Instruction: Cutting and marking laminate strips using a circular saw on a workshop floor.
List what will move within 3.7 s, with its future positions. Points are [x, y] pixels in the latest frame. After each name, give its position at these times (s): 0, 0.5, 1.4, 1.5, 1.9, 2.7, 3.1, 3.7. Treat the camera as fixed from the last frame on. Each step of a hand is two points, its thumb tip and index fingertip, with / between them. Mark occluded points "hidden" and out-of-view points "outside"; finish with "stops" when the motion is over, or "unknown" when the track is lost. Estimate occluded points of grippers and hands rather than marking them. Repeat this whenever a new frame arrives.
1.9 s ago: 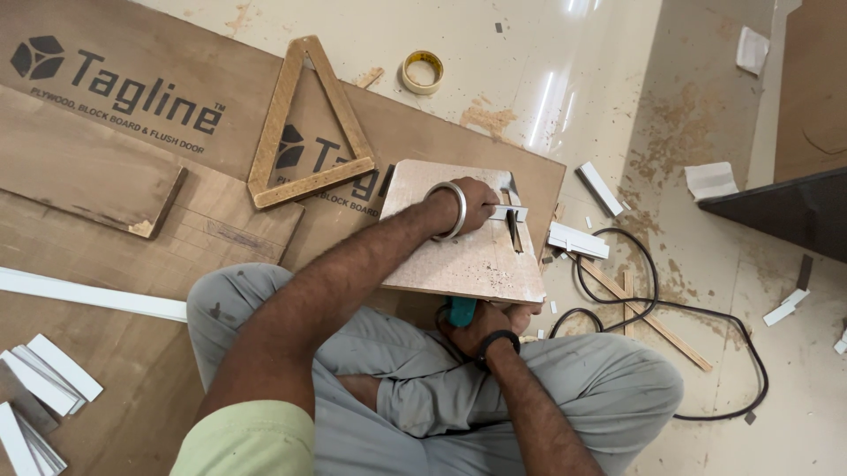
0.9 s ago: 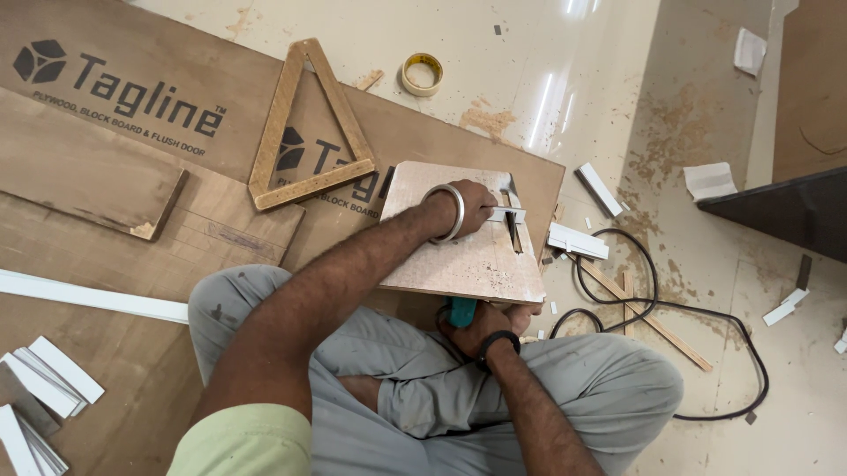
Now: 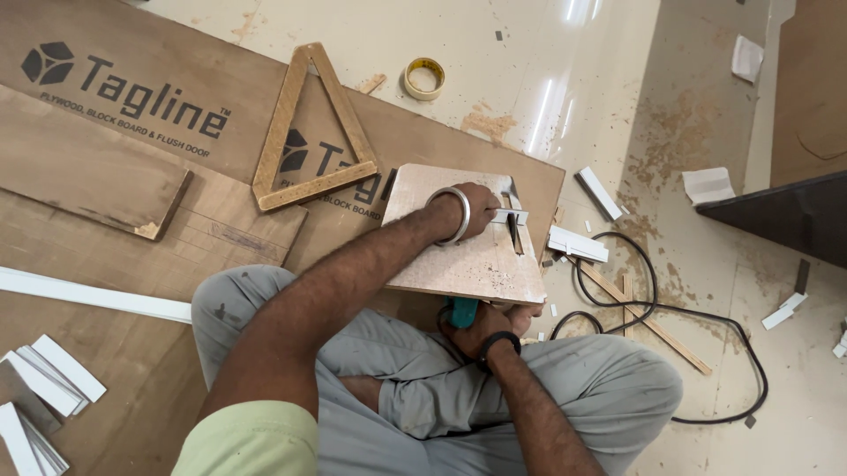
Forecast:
right hand: [440, 321]/[457, 301] [440, 322]/[464, 299] [439, 320]/[472, 295] [439, 320]/[474, 296] [439, 320]/[460, 298] [442, 317]/[462, 295] [442, 318]/[463, 296] [442, 316]/[471, 294]

